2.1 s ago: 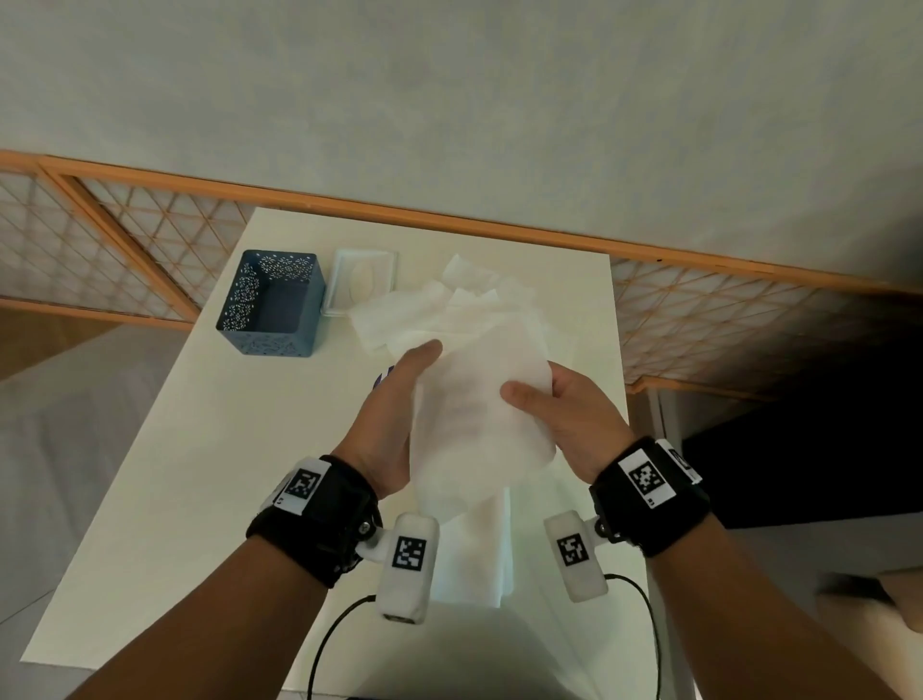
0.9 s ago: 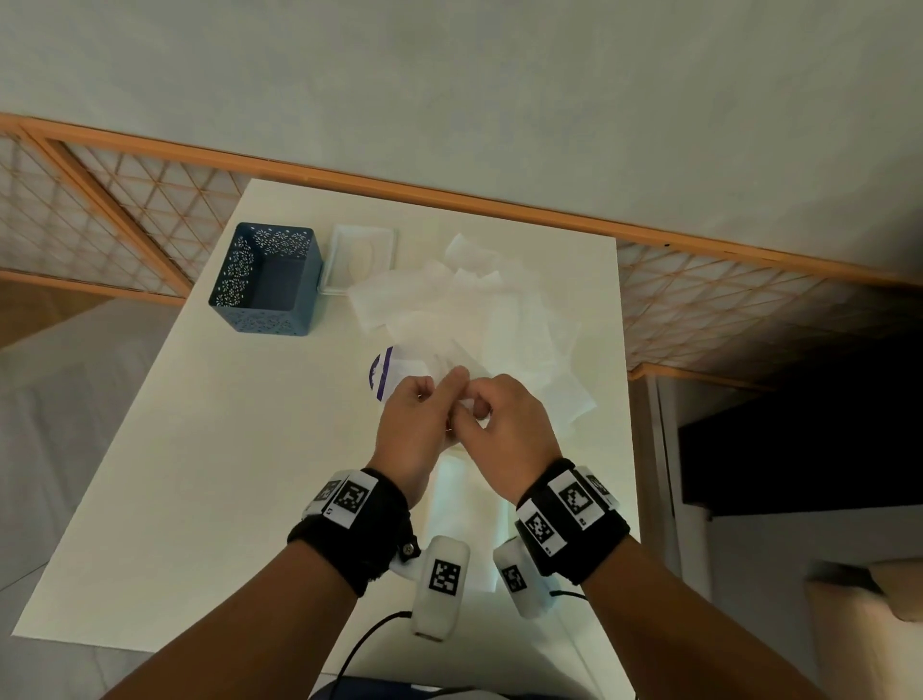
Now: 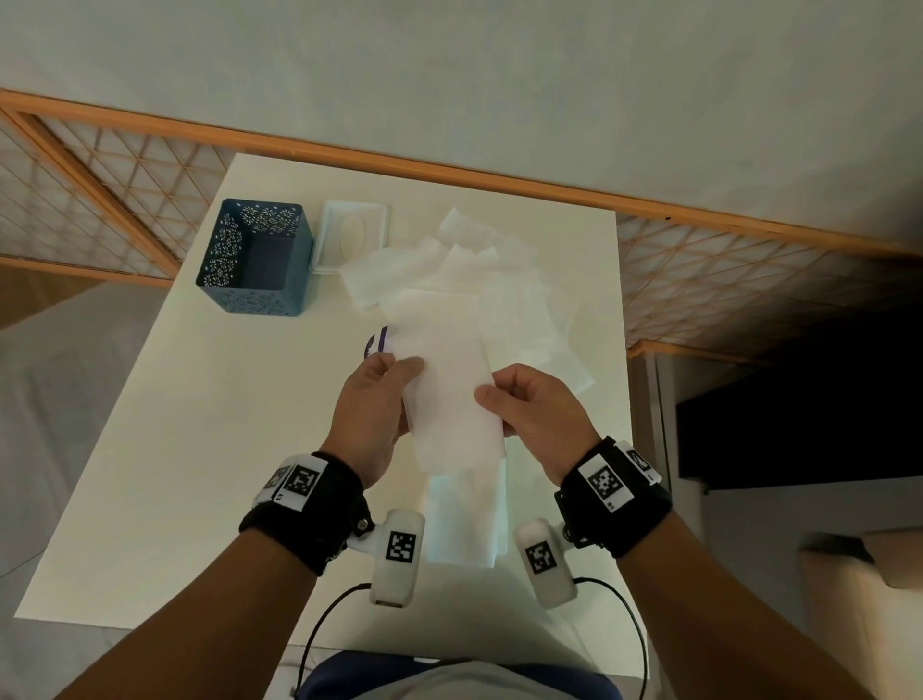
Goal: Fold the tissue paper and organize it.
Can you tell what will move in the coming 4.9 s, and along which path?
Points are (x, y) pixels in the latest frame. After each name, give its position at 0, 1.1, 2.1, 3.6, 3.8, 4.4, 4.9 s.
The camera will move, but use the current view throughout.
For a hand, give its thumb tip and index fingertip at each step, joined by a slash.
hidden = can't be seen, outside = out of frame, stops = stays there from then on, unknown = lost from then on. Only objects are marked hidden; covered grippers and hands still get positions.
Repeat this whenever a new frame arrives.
white tissue sheet: (450, 393) (466, 492) (464, 481) stops
white tissue sheet: hidden hidden hidden (480, 347) (467, 342) (479, 385) (509, 331)
left hand: (420, 362)/(412, 368) (442, 475)/(415, 473) (411, 445)/(404, 462) (452, 335)/(451, 344) (453, 329)/(461, 343) (471, 359)/(510, 357) (466, 310)/(458, 304)
right hand: (478, 391)/(482, 398) (488, 488)/(512, 482) (499, 360)/(499, 372) (456, 319)/(462, 335) (490, 317)/(506, 297) (504, 371)/(491, 348) (556, 312)/(549, 301)

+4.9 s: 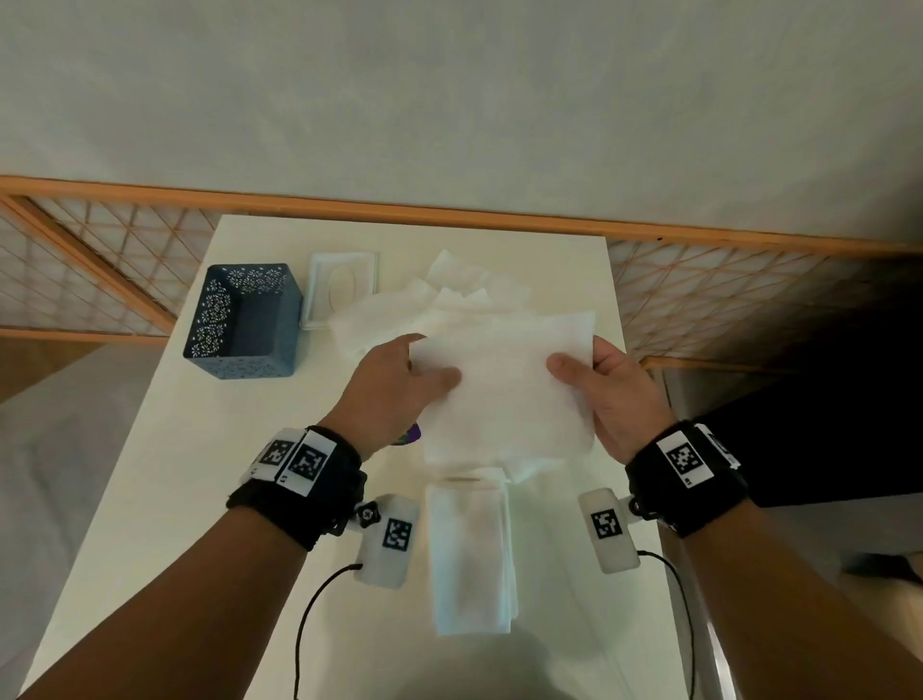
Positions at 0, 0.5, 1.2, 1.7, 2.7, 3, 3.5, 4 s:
white tissue sheet: (505, 390) (505, 374) (467, 360) (476, 418) (471, 554) stops
left hand: (458, 369)/(449, 362) (457, 334)/(438, 360) (498, 331)/(480, 341) (462, 369)/(459, 396) (440, 529)/(429, 515) (442, 526)/(422, 508) (441, 468)/(440, 467) (444, 427)/(438, 411)
right hand: (553, 362)/(545, 348) (540, 340)/(547, 336) (473, 371)/(467, 347) (508, 386)/(507, 399) (496, 517)/(512, 532) (512, 443)/(527, 455) (491, 409)/(492, 386) (496, 392)/(499, 391)

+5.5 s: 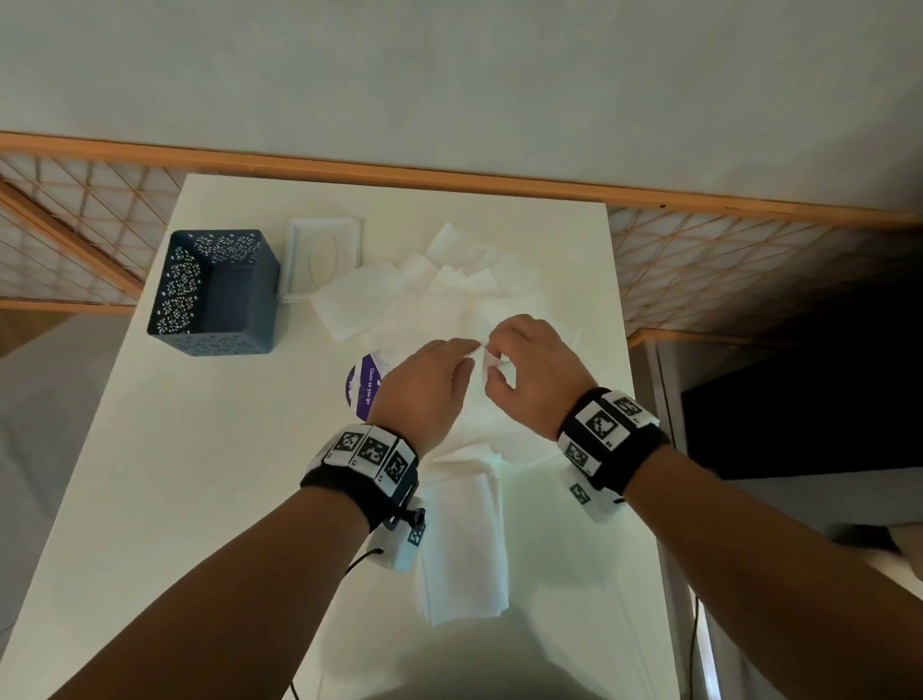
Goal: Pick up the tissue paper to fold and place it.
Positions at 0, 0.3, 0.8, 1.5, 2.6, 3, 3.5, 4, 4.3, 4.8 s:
white tissue sheet: (480, 387) (494, 390) (492, 411) (506, 484) (500, 555) (487, 548) (470, 564) (466, 555) (460, 547) (461, 546)
left hand: (468, 358)/(477, 344) (443, 349)/(431, 380) (436, 388)/(469, 396) (451, 455)/(445, 404) (482, 544)/(473, 526) (420, 491)/(465, 500) (435, 519)/(428, 531) (430, 531)/(421, 536) (429, 522)/(418, 524) (428, 512)/(408, 510)
right hand: (494, 372)/(492, 358) (538, 332)/(532, 317) (547, 403)/(523, 394) (573, 451)/(607, 367) (543, 524)/(518, 459) (523, 522)/(504, 508) (496, 543)/(506, 546) (495, 539)/(511, 554) (490, 533)/(509, 545) (482, 449)/(498, 428)

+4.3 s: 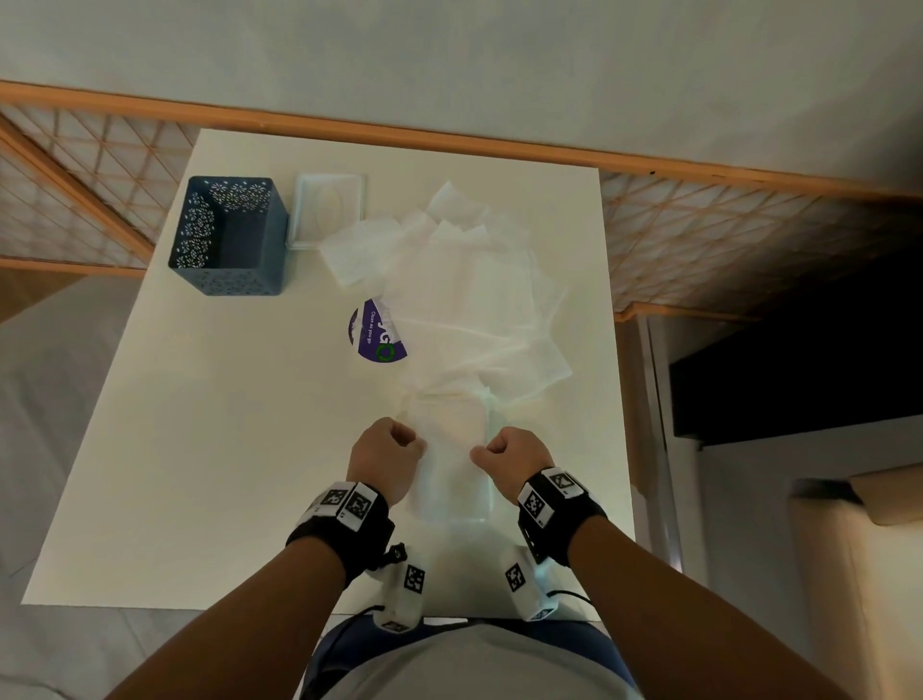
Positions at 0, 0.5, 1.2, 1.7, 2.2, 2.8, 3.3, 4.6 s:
white tissue sheet: hidden (467, 344) (467, 327) (469, 271) (467, 252) (466, 257) (462, 229) (450, 350)
left hand: (423, 441)/(413, 442) (422, 430)/(404, 427) (465, 332)/(462, 302) (449, 267)/(447, 277) (404, 179)/(416, 206) (419, 240)/(416, 203) (416, 253)/(418, 246) (427, 325)/(413, 338)
right hand: (477, 451)/(494, 460) (473, 378)/(488, 363) (488, 311)/(488, 308) (498, 267)/(502, 242) (522, 226)/(526, 233) (534, 240)/(558, 162) (505, 267)/(514, 205) (494, 341)/(486, 336)

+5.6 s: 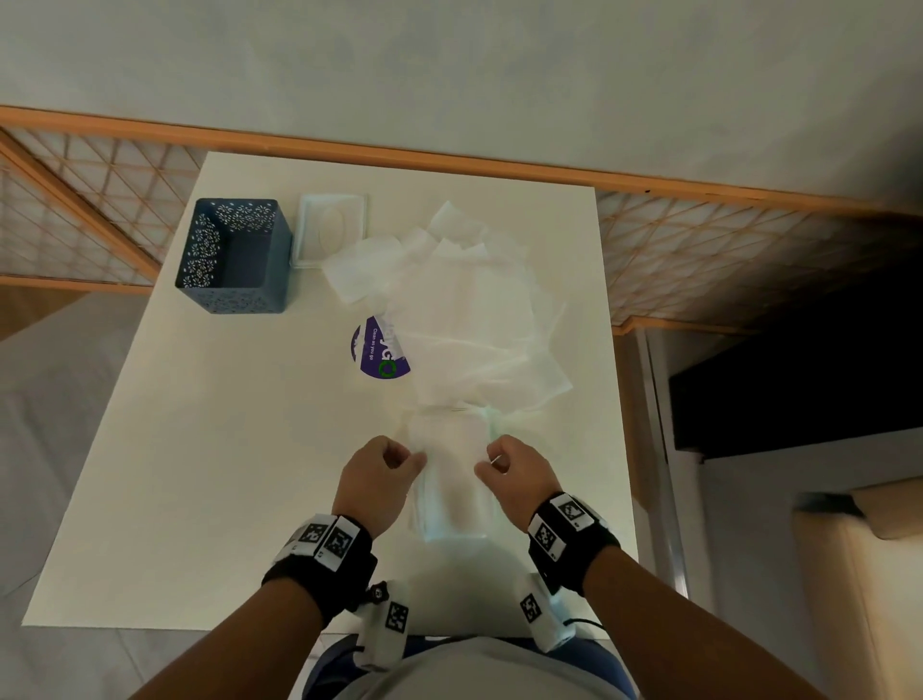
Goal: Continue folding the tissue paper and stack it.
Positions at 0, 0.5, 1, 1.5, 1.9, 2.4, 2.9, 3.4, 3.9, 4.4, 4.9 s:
white tissue sheet: hidden hidden (486, 364) (470, 309) (469, 304) (437, 268) (449, 298) (511, 301) (503, 288) (491, 312) (463, 316)
white tissue sheet: hidden hidden hidden hidden hidden hidden hidden (407, 345) (328, 348) stops
left hand: (421, 453)/(406, 465) (424, 472)/(413, 470) (412, 455)/(401, 452) (433, 414)/(428, 412) (459, 319)/(454, 335) (454, 269)/(439, 288) (409, 288)/(413, 308) (400, 363)/(380, 368) (419, 267)/(447, 289) (450, 290)/(467, 301) (446, 309)/(442, 301)
right hand: (480, 464)/(488, 462) (475, 447)/(498, 447) (512, 403)/(510, 386) (512, 317)/(520, 323) (503, 290)/(517, 321) (457, 285)/(440, 302) (469, 274)/(460, 290) (543, 241)/(533, 257) (535, 239)/(527, 249) (507, 253)/(503, 265) (513, 267)/(509, 287)

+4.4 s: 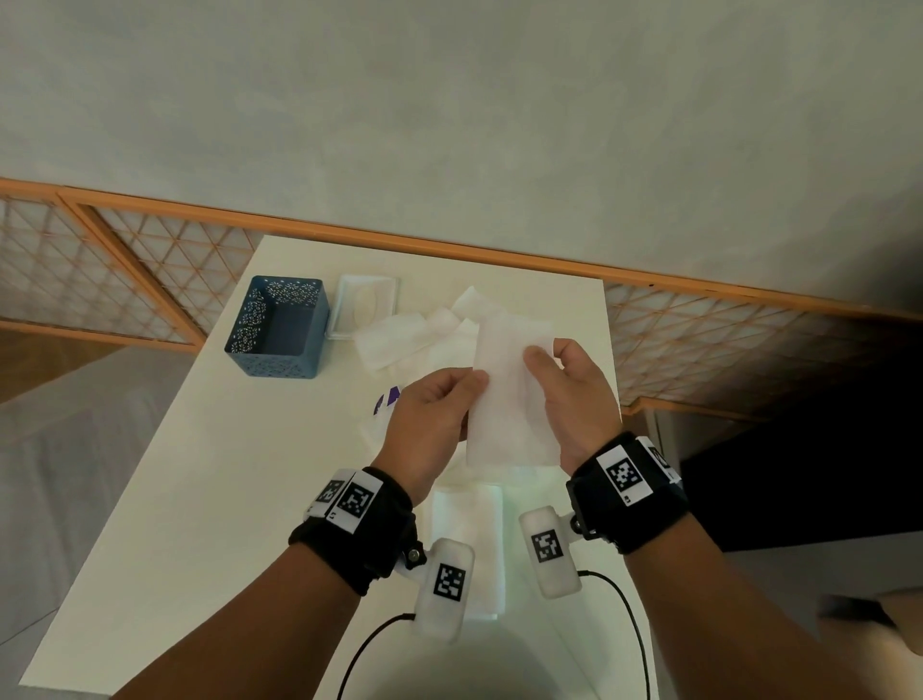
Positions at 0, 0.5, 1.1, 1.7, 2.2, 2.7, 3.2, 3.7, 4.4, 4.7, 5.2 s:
white tissue sheet: (512, 393) (486, 394) (484, 414) (461, 546) (463, 551) (467, 560) stops
white tissue sheet: (379, 421) (379, 421) (379, 421) (379, 421) (379, 421) (379, 421) (431, 363) (461, 343) (494, 447) (476, 484) (443, 466)
left hand: (478, 372)/(492, 382) (473, 388)/(468, 380) (446, 382)/(460, 398) (432, 525)/(423, 532) (430, 537)/(420, 541) (420, 472)/(415, 485) (432, 431)/(427, 432) (491, 409)/(475, 386) (503, 434)/(497, 407) (463, 406)/(473, 419) (428, 381)/(420, 349)
right hand: (529, 344)/(525, 353) (533, 355)/(528, 370) (502, 400)/(497, 390) (492, 528)/(502, 528) (493, 534)/(507, 538) (482, 429)/(495, 450) (465, 423)/(477, 430) (501, 389)/(497, 393) (513, 417)/(512, 422) (526, 427)/(512, 419) (539, 398)/(553, 367)

